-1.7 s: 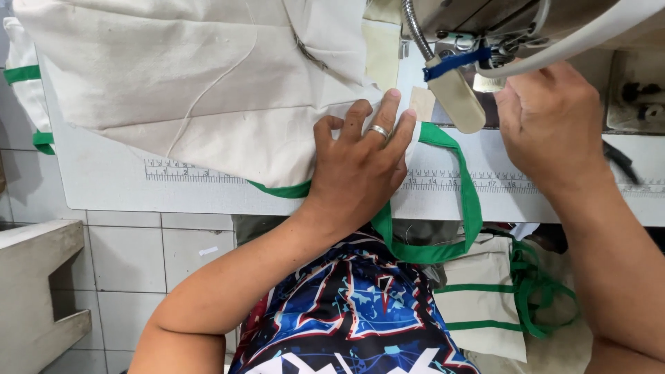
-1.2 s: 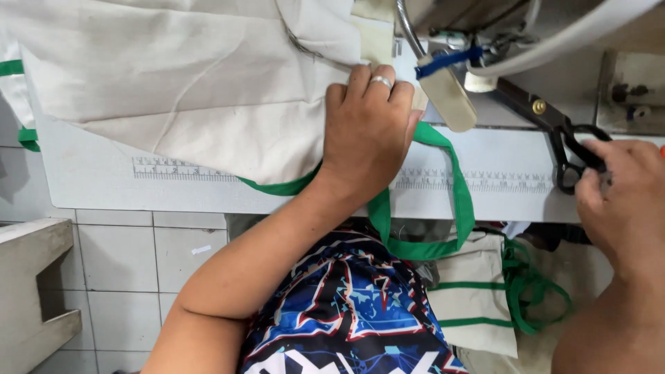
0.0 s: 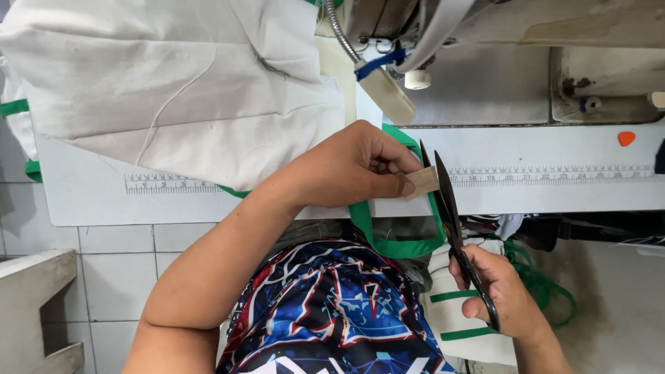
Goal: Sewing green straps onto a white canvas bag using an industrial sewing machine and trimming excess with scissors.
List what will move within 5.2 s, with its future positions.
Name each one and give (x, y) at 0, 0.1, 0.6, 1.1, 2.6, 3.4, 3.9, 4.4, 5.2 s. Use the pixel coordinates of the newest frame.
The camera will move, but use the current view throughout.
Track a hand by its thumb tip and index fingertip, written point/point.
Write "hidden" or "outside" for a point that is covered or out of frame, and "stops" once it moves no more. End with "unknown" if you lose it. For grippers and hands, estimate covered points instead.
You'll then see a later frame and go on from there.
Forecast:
white canvas bag with green straps: (192, 93) (192, 93) (192, 93) (192, 93) (206, 85) (201, 81) (189, 94) (200, 106) (198, 98)
black tailor's scissors: (453, 223) (456, 224) (461, 223) (492, 190) (511, 101) stops
small tan cardboard piece: (422, 182) (429, 182) (443, 181) (441, 171) (364, 100) (361, 94) (354, 101) stops
orange tailor's chalk: (625, 138) (625, 138) (625, 138) (625, 138) (625, 138) hidden hidden (538, 153) (363, 88)
left hand: (415, 190)/(427, 190) (422, 189)/(433, 191) (435, 188)/(446, 187) (430, 178)/(444, 169) (361, 136)/(349, 117) (362, 135)/(360, 112) (354, 125)/(353, 121) (343, 124)/(354, 127) (344, 121)/(360, 111)
right hand: (468, 306)/(454, 279) (469, 306)/(458, 279) (466, 300)/(464, 281) (482, 253)/(495, 254) (377, 91)/(391, 99) (530, 121)/(537, 117) unknown

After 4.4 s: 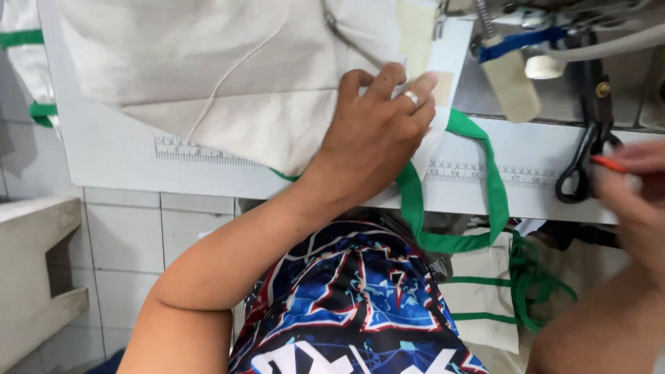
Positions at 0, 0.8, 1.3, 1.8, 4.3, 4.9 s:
white canvas bag with green straps: (255, 73) (255, 63) (253, 64) (259, 58) (272, 78) (279, 112)
small tan cardboard piece: (441, 88) (437, 92) (439, 90) (441, 94) (643, 115) (643, 115)
orange tailor's chalk: (609, 163) (437, 66) (659, 133) hidden outside outside
left hand: (404, 108)/(417, 114) (408, 105)/(429, 96) (409, 108)/(421, 110) (431, 140)/(442, 106) (330, 26)/(368, 17) (374, 320)/(378, 299)
right hand: (574, 158)/(591, 148) (447, 67)/(437, 62) (659, 139)/(661, 117) (600, 136)/(604, 120) (549, 223)/(559, 189) (373, 249)/(365, 221)

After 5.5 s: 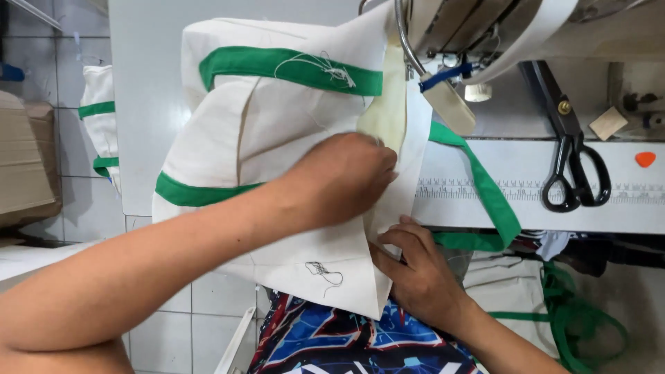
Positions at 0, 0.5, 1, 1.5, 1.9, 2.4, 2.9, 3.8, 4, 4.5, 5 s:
white canvas bag with green straps: (296, 151) (290, 155) (293, 158) (293, 152) (293, 158) (293, 164) (291, 164) (287, 163) (284, 163) (287, 142) (287, 145)
left hand: (391, 173)/(372, 183) (398, 191)/(369, 190) (409, 191)/(398, 207) (386, 198)/(368, 215) (393, 210)/(375, 227) (387, 207)/(386, 199) (396, 210)/(377, 230) (394, 217)/(398, 151) (393, 217)/(395, 150) (391, 209)/(398, 132) (396, 214)/(402, 136)
right hand: (382, 258)/(369, 248) (382, 265)/(370, 258) (379, 263)/(368, 256) (377, 270)/(371, 265) (376, 273)/(368, 266) (369, 280)/(367, 271) (369, 279)/(371, 275) (372, 278)/(373, 278) (371, 274)/(370, 273) unknown

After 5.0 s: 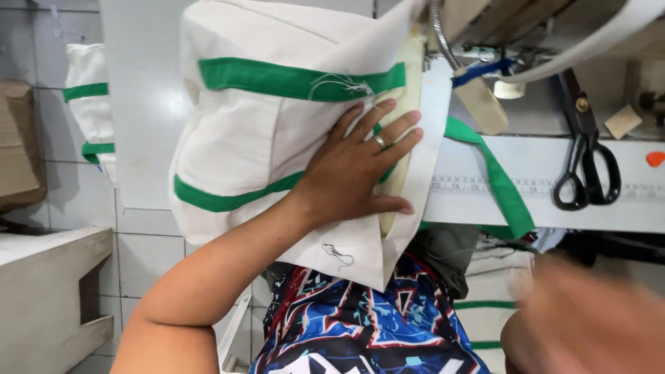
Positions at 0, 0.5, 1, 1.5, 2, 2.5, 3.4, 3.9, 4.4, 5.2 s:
white canvas bag with green straps: (301, 140) (308, 126) (346, 140) (313, 141) stops
black tailor's scissors: (582, 116) (582, 116) (582, 116) (582, 116) (566, 86) (546, 166) (517, 202) (507, 197) (509, 201) (510, 204)
left hand: (412, 215)/(423, 135) (419, 195)/(435, 126) (414, 175)/(430, 133) (372, 197)/(392, 181) (368, 196)/(367, 199) (357, 181)/(371, 192) (364, 183)/(370, 191) (371, 186)/(371, 190) (369, 186)/(370, 188) (365, 186)/(366, 188)
right hand: (453, 263)/(490, 304) (285, 81)/(274, 45) (406, 293)/(403, 288) (510, 178)/(514, 166) (549, 77)/(583, 60) (489, 157)/(489, 151) (417, 202)/(443, 198) (402, 201)/(426, 199) (412, 205)/(439, 204) (414, 208)/(443, 206)

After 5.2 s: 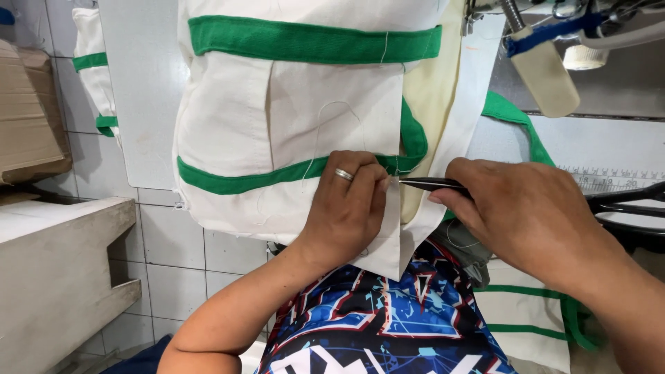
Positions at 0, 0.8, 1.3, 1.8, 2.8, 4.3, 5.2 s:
white canvas bag with green straps: (320, 119) (322, 118) (321, 119) (320, 120) (332, 91) (316, 118) (316, 118)
black tailor's scissors: (551, 197) (545, 184) (541, 191) (631, 121) outside stops
wide green fabric strip: hidden hidden hidden hidden hidden (576, 256) (374, 172)
left hand: (381, 175)/(382, 177) (388, 184)/(385, 171) (381, 171)/(386, 176) (397, 232)/(393, 218) (485, 137)/(507, 86) (574, 274)/(498, 246) (368, 180)/(367, 119)
right hand: (436, 199)/(469, 197) (436, 176)/(452, 177) (428, 188)/(451, 184) (580, 97)/(592, 114) unknown

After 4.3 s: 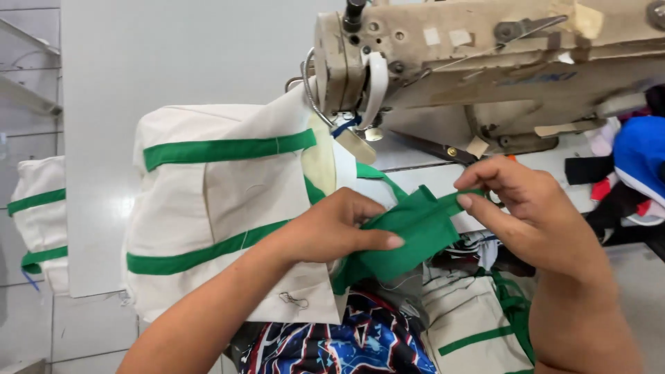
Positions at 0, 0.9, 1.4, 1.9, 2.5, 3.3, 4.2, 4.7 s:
black tailor's scissors: (453, 153) (453, 153) (453, 153) (453, 153) (463, 158) (472, 265) (477, 261) (482, 258)
wide green fabric strip: (407, 234) (273, 211) (301, 216) (351, 238) (322, 251) (375, 247) (396, 246) (396, 247)
left hand: (402, 240)/(359, 237) (264, 211)/(260, 178) (192, 229)/(197, 215) (383, 268)/(370, 186) (346, 220)/(329, 233) (413, 234)/(402, 237) (431, 237)/(429, 239) (432, 236)/(424, 237)
right hand: (465, 202)/(463, 186) (354, 247)/(330, 225) (370, 237)/(368, 224) (387, 219)/(374, 218) (503, 197)/(501, 172) (511, 321)/(482, 304) (504, 325)/(500, 304) (491, 313)/(502, 304)

